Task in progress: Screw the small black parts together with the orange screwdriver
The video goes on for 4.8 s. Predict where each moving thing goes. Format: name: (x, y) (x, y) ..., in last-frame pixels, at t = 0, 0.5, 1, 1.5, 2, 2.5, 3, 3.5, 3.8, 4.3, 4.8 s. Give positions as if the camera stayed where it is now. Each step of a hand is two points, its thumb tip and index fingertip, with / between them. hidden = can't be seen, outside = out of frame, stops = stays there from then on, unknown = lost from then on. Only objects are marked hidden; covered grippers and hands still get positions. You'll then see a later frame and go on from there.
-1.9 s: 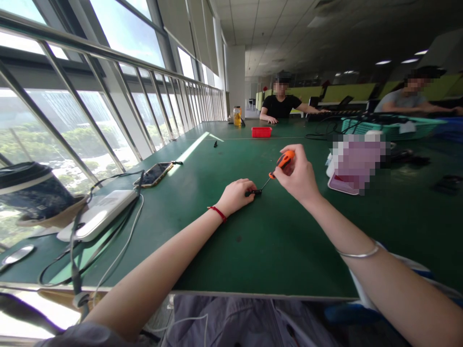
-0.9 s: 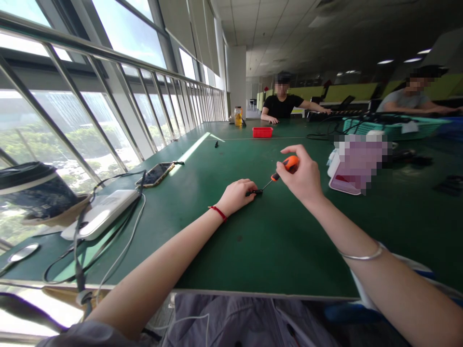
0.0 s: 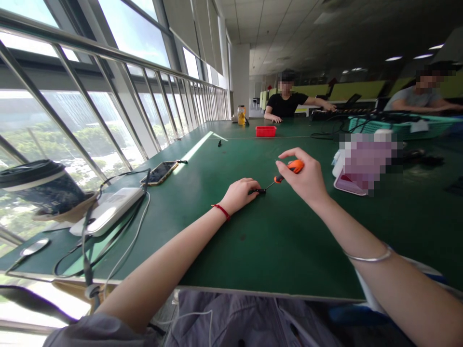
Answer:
orange and black screwdriver: (287, 173) (286, 173) (285, 172) (286, 172) (286, 174) (285, 174) (277, 169) (282, 166) (281, 167) stops
left hand: (257, 193)/(260, 192) (257, 193)/(260, 193) (257, 193)/(260, 193) (257, 193)/(260, 192) (257, 193)/(260, 193) (257, 193)/(261, 193) (256, 193)/(260, 192) (264, 200)/(260, 197) stops
right hand: (278, 164)/(281, 162) (276, 166)/(280, 162) (277, 166)/(280, 158) (277, 165)/(283, 159) (275, 166)/(281, 166) (274, 166)/(280, 165) (272, 172)/(279, 155) (277, 163)/(283, 152) (275, 165)/(281, 154) stops

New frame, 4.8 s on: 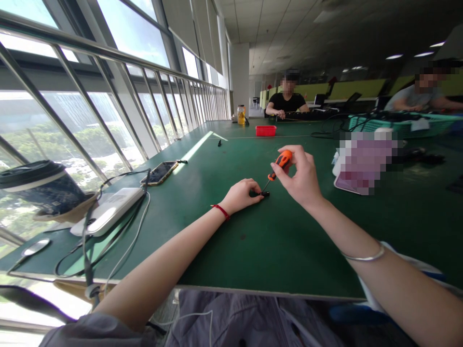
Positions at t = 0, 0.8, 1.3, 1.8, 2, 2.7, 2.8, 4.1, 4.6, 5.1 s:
orange and black screwdriver: (278, 168) (277, 169) (279, 169) (280, 171) (281, 174) (276, 173) (277, 175) (274, 177) (277, 180) (277, 180)
right hand: (274, 165)/(278, 155) (272, 167)/(278, 156) (275, 166)/(279, 157) (276, 169)/(278, 159) (272, 166)/(278, 163) (271, 172)/(273, 160) (269, 174)/(273, 158) (265, 176)/(271, 158) (266, 175)/(271, 161) (264, 175)/(270, 165)

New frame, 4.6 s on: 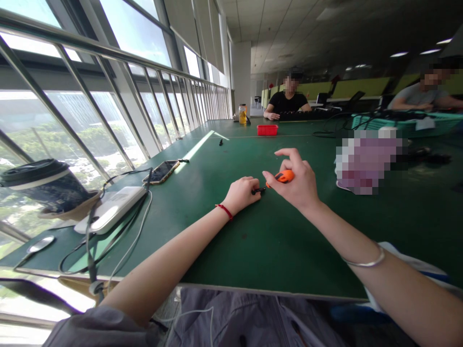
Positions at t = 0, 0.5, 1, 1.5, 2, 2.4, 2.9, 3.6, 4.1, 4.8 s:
right hand: (268, 175)/(273, 160) (266, 174)/(271, 165) (268, 173)/(271, 168) (268, 175)/(268, 169) (268, 175)/(270, 163) (267, 173)/(270, 169) (267, 175)/(269, 168) (266, 175)/(274, 156) stops

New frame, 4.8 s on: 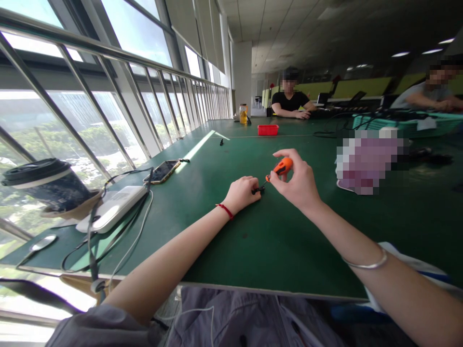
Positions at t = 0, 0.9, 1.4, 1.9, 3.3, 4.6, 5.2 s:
orange and black screwdriver: (277, 172) (287, 175) (286, 174) (286, 170) (280, 168) (283, 174) (283, 173)
right hand: (271, 174)/(273, 159) (280, 169)/(284, 178) (281, 168)/(282, 175) (279, 162)/(283, 168) (276, 169)/(280, 154) (271, 167)/(278, 164) (275, 167)/(278, 163)

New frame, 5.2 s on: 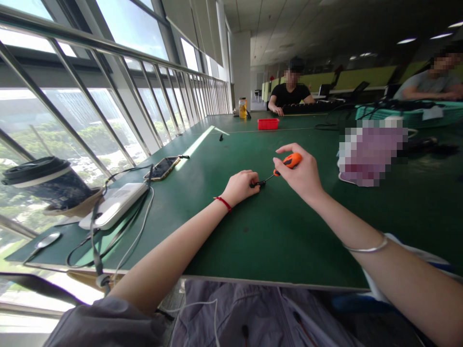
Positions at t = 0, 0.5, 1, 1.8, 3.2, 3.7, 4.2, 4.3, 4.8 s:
right hand: (275, 161)/(278, 156) (275, 161)/(278, 154) (277, 160)/(281, 149) (276, 157)/(283, 153) (276, 156)/(285, 152) (277, 155)/(286, 151) (274, 158)/(286, 149) (276, 157)/(283, 153) (275, 159)/(279, 158)

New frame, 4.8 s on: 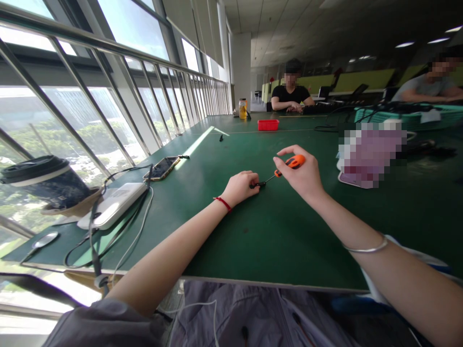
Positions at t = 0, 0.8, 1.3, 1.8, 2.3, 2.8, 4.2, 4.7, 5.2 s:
orange and black screwdriver: (286, 168) (280, 161) (285, 162) (285, 164) (284, 166) (280, 165) (270, 176) stops
right hand: (275, 160)/(280, 159) (275, 163)/(285, 144) (276, 161)/(287, 143) (277, 162)/(284, 148) (275, 163)/(280, 150) (275, 164)/(275, 162) (266, 183)/(265, 179) (266, 185)/(264, 182) (266, 186)/(264, 184)

